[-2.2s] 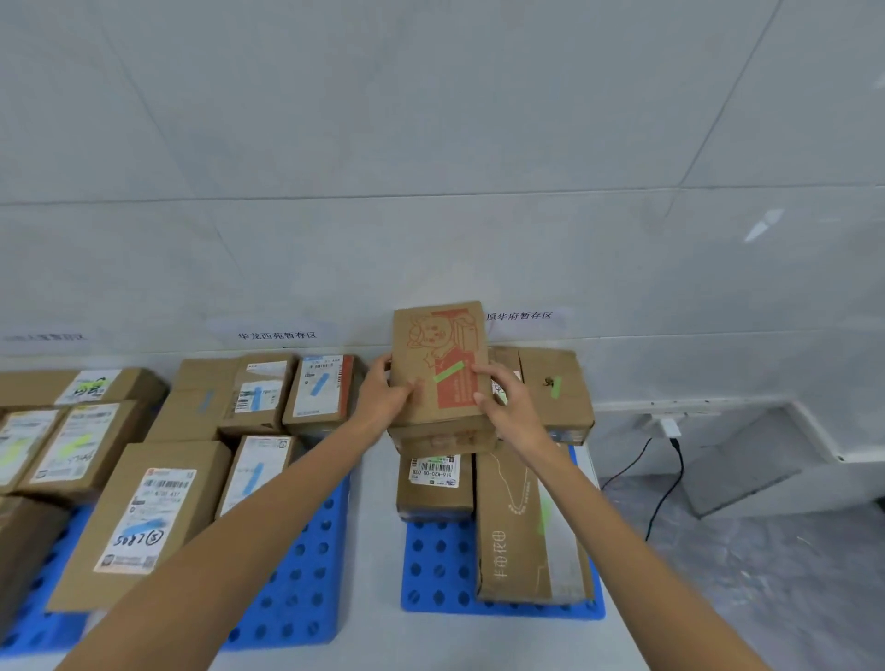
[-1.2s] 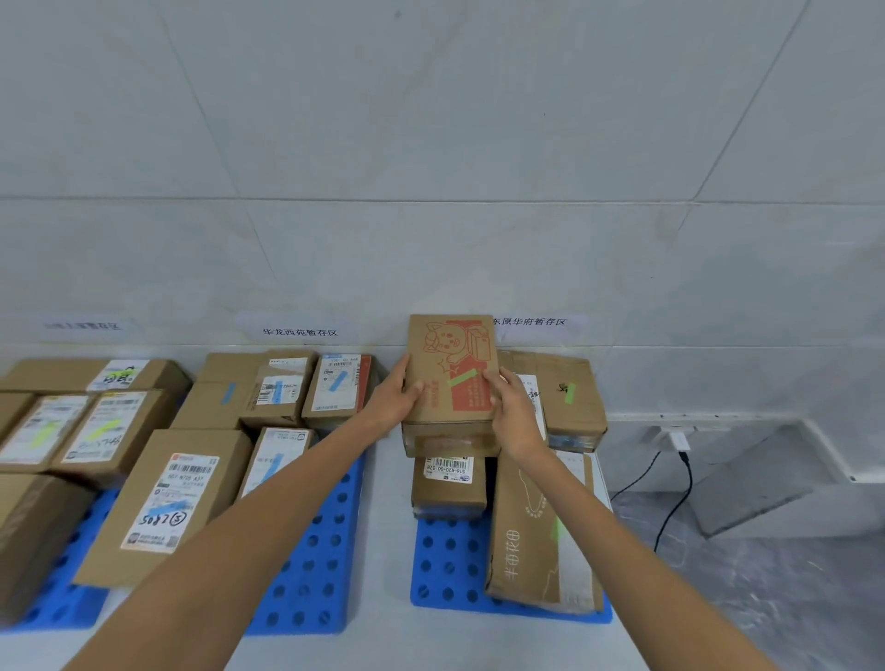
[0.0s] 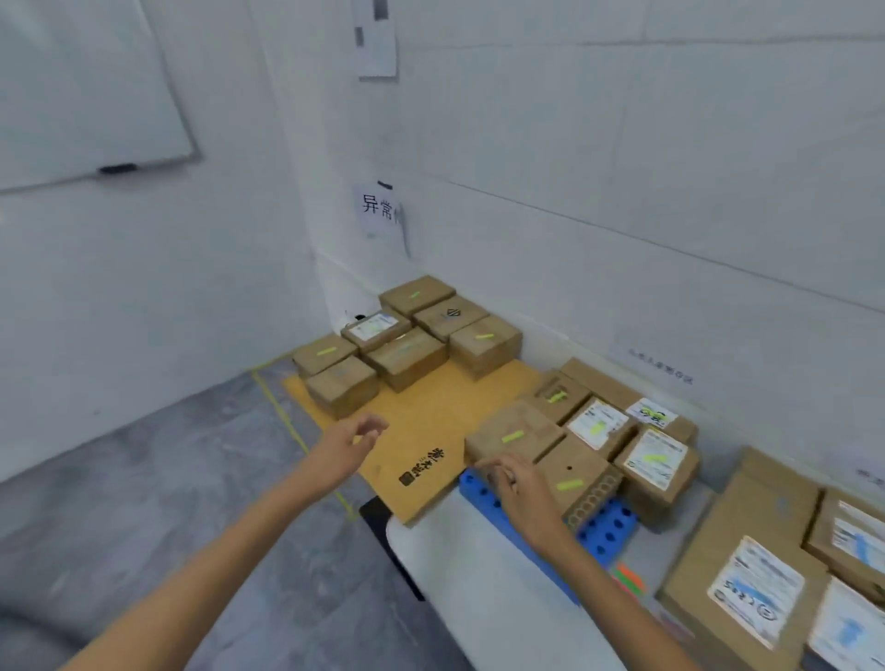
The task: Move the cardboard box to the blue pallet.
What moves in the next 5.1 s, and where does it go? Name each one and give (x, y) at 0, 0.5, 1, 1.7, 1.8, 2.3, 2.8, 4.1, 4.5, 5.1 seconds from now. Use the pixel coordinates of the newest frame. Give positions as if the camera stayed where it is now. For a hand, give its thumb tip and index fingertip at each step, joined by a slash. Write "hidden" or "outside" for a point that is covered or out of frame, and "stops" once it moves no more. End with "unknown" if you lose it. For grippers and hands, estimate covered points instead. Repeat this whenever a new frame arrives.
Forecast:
small cardboard box with blue sticker: (342, 385) (342, 385) (340, 384) (381, 366) (407, 367) (561, 481) outside outside stops
left hand: (376, 430)/(389, 428) (283, 378)/(292, 375) (309, 378)/(308, 372) (347, 356)/(352, 344) (368, 353)/(380, 333) (496, 437)/(528, 410) (805, 630)/(831, 598) (625, 503)/(632, 492) (393, 378)/(401, 381) (278, 343)/(287, 343)
right hand: (498, 471)/(475, 471) (377, 395)/(362, 391) (335, 382)/(341, 371) (366, 366)/(371, 348) (385, 373)/(391, 352) (533, 490)/(549, 466) outside (791, 601)/(797, 583) (452, 417)/(436, 413) (336, 359)/(323, 358)

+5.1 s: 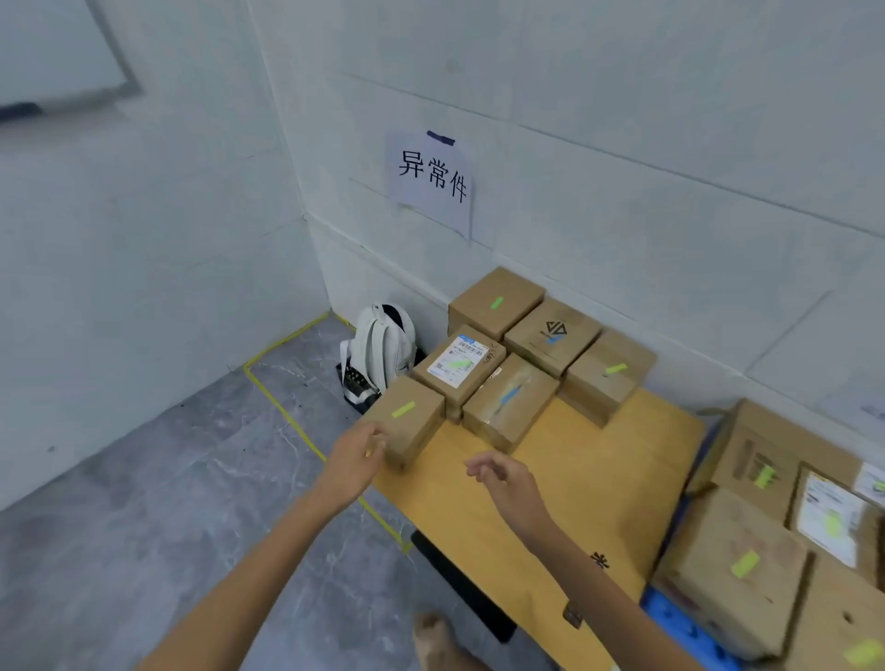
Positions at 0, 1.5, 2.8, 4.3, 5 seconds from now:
small cardboard box with yellow sticker: (404, 418) (688, 500) (795, 416) stops
clear-taped cardboard box with blue sticker: (510, 400) (510, 400) (510, 400) (737, 414) outside
left hand: (381, 439)/(390, 433) (682, 477)/(671, 443) (694, 387)/(675, 369) (707, 381)/(719, 362) outside
right hand: (486, 469)/(465, 468) (713, 542)/(746, 502) (767, 422)/(748, 408) (754, 436)/(773, 412) outside

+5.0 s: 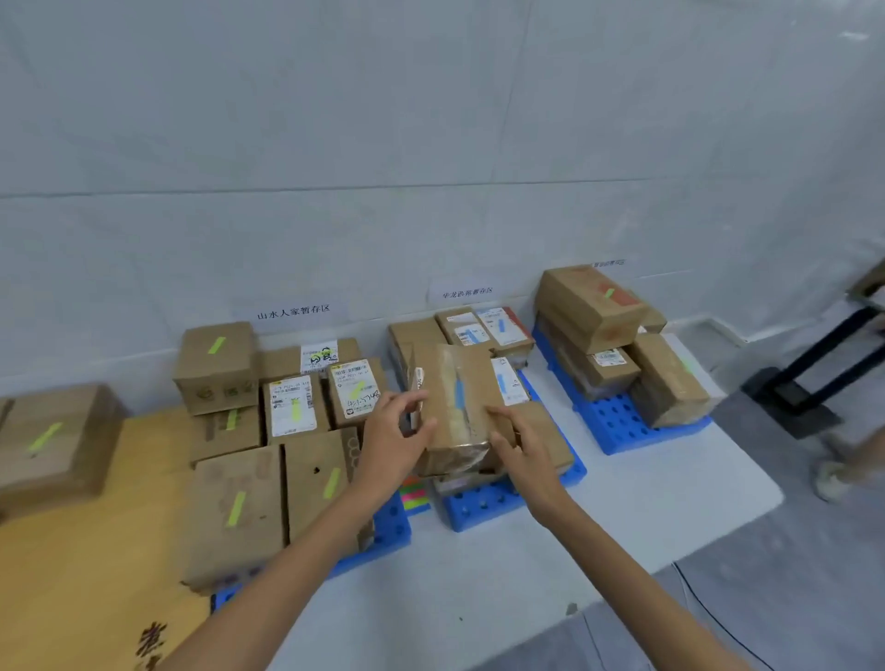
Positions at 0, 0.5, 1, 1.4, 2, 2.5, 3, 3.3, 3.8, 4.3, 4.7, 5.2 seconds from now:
clear-taped cardboard box with blue sticker: (458, 405) (448, 362) (429, 335) (434, 331) stops
cardboard box with yellow sticker and small hole: (55, 445) (55, 445) (55, 445) (55, 445) (55, 445) (55, 445) (68, 442) (45, 436) (165, 434) (233, 437) (224, 446) (224, 446)
left hand: (436, 418)/(433, 392) (444, 358)/(439, 344) (429, 337)/(420, 322) (412, 334)/(412, 320) (90, 498)/(110, 482) outside (9, 465)/(4, 439) outside (80, 441)/(86, 428) (176, 456)/(185, 435) (29, 473)/(41, 447) outside
right hand: (491, 432)/(485, 407) (494, 355)/(484, 344) (471, 338)/(460, 319) (470, 338)/(464, 323) (230, 447)/(207, 462) (63, 442)/(47, 436) (44, 456)/(55, 427) (37, 436)/(36, 412) (177, 427)/(154, 413) (253, 451)/(241, 422) (151, 435)/(110, 418) outside

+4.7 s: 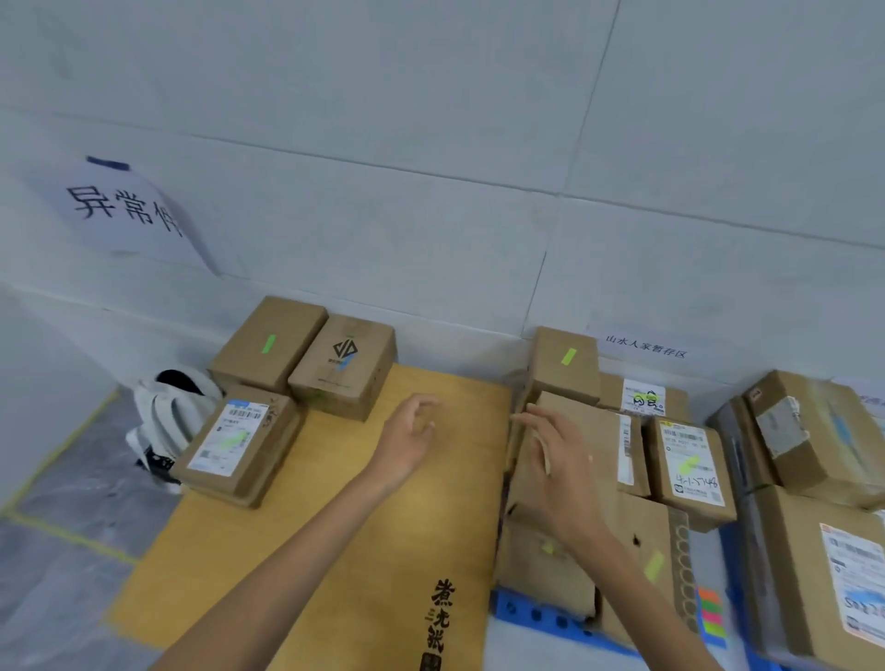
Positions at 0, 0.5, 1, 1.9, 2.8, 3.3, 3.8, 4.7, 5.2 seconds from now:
cardboard box with black diamond logo: (344, 362) (351, 362) (372, 382) (595, 409) outside outside (877, 558) stops
left hand: (430, 422)/(440, 403) (317, 380)/(322, 361) (322, 384)/(321, 363) (579, 460)/(567, 407) outside outside (786, 536)/(783, 495) (92, 609)/(104, 580) (167, 457)/(184, 430)
right hand: (538, 448)/(514, 418) (357, 378)/(353, 363) (377, 394)/(372, 373) (697, 518)/(697, 468) outside outside outside (283, 563)/(246, 587) (241, 456)/(244, 428)

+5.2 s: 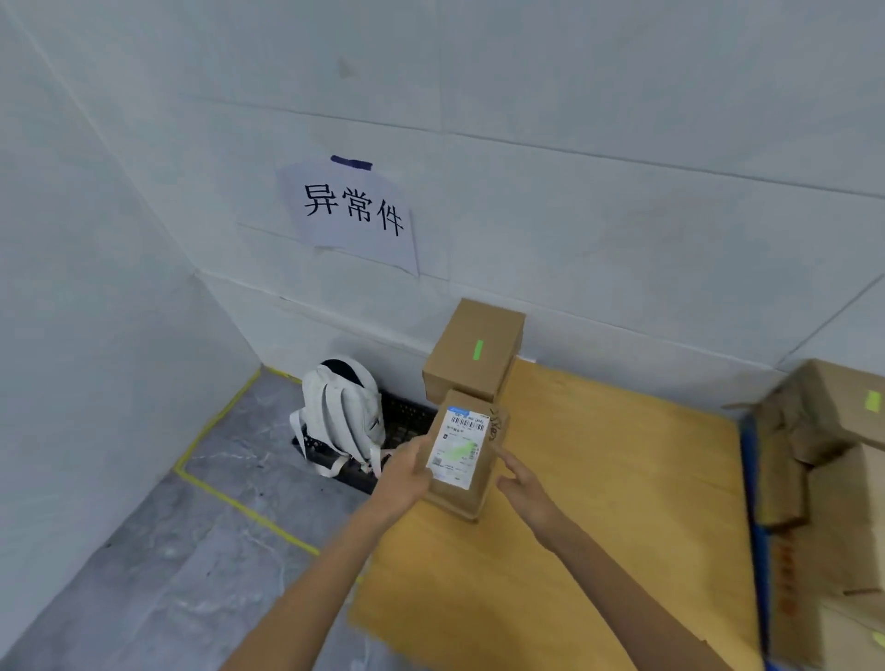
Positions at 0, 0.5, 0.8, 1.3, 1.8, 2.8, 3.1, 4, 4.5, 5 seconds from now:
cardboard box with white shipping label and green sticker: (460, 451) (482, 479) (584, 495) outside hidden outside outside outside outside outside
left hand: (431, 468)/(439, 440) (447, 473)/(458, 468) (530, 495)/(528, 450) outside unknown
right hand: (497, 476)/(490, 445) (496, 505)/(494, 479) (596, 574)/(599, 534) outside unknown

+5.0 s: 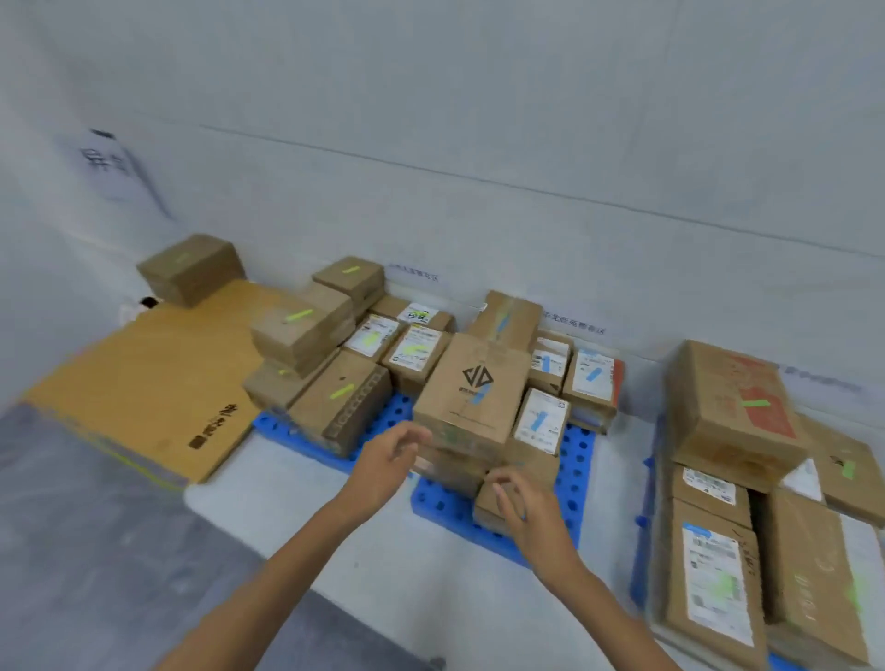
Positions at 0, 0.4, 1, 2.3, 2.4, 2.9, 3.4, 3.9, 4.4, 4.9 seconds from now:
plain cardboard box with green sticker: (191, 267) (191, 267) (191, 267) (195, 308) (198, 312) (219, 241) (351, 304) (525, 413) (701, 550) (717, 527)
left hand: (415, 443)/(433, 440) (41, 466)/(60, 454) outside (137, 277)/(130, 285) (139, 280)/(135, 286) (112, 209)/(123, 202) (244, 261)/(264, 218) (431, 355)/(477, 313) (673, 537)/(662, 465) (709, 554)/(684, 477)
right hand: (492, 485)/(484, 486) (170, 475)/(151, 481) (116, 333)/(98, 338) (160, 289)/(180, 289) (157, 293)/(180, 291) (136, 238)/(171, 228) (231, 309)/(278, 286) (457, 424)/(517, 411) (741, 575)/(771, 550) (770, 575)/(803, 544)

